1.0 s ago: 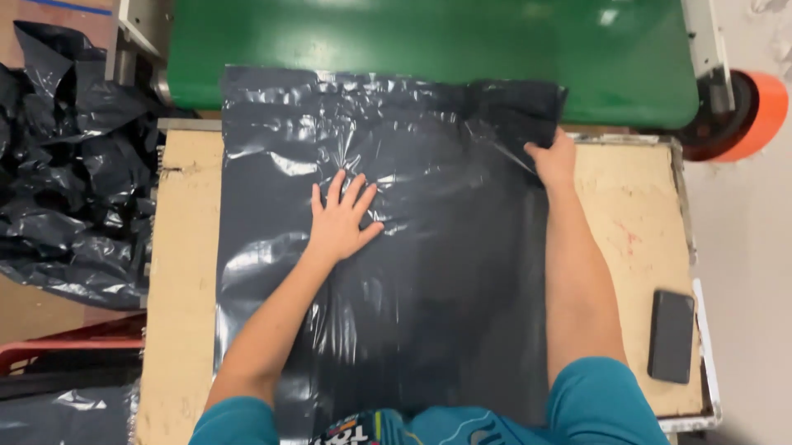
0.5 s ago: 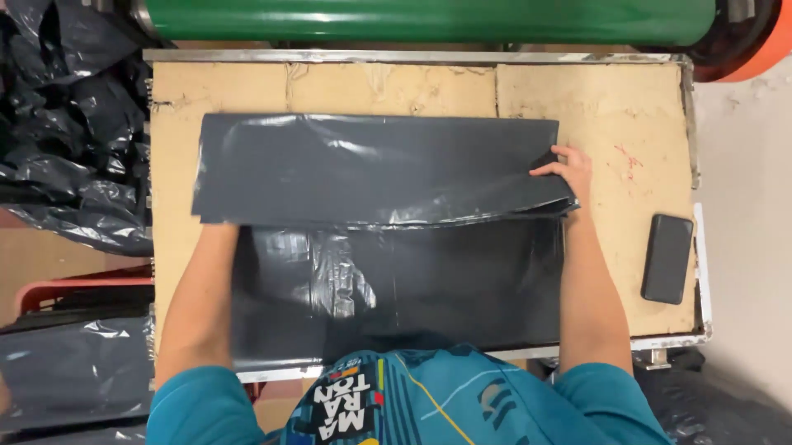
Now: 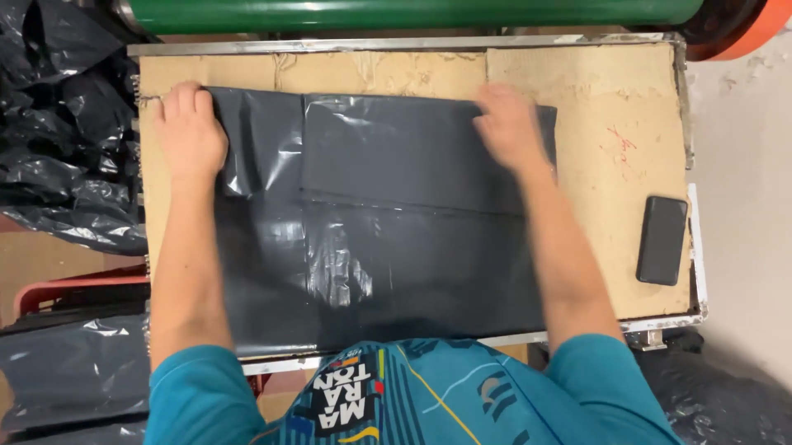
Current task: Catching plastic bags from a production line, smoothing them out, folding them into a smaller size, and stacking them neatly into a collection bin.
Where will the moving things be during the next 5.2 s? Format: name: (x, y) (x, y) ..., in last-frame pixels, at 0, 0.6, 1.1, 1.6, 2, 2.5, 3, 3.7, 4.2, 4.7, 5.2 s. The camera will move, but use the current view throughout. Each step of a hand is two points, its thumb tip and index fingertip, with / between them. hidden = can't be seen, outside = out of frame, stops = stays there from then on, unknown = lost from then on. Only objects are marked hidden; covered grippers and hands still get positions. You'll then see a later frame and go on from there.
black plastic bag: (386, 225) (383, 227) (396, 228) (378, 259) (379, 266) (383, 264) (382, 256) (397, 279) (466, 256) (466, 260) (473, 311)
left hand: (204, 114)/(202, 104) (305, 141)/(289, 105) (270, 122)/(267, 111) (212, 215)/(201, 212) (269, 350)/(271, 339) (322, 282)/(295, 255) (354, 243)/(335, 201) (357, 362)/(351, 349) (381, 243)/(375, 254) (411, 239)/(393, 227) (463, 300)/(458, 282)
right hand: (479, 117)/(473, 101) (472, 214)/(458, 175) (505, 116)/(501, 100) (562, 194)/(569, 196) (523, 303)/(521, 304) (448, 274)/(460, 238) (429, 218)/(435, 186) (351, 354)/(350, 328) (468, 314)/(449, 306) (463, 318)/(460, 313) (500, 335)/(503, 306)

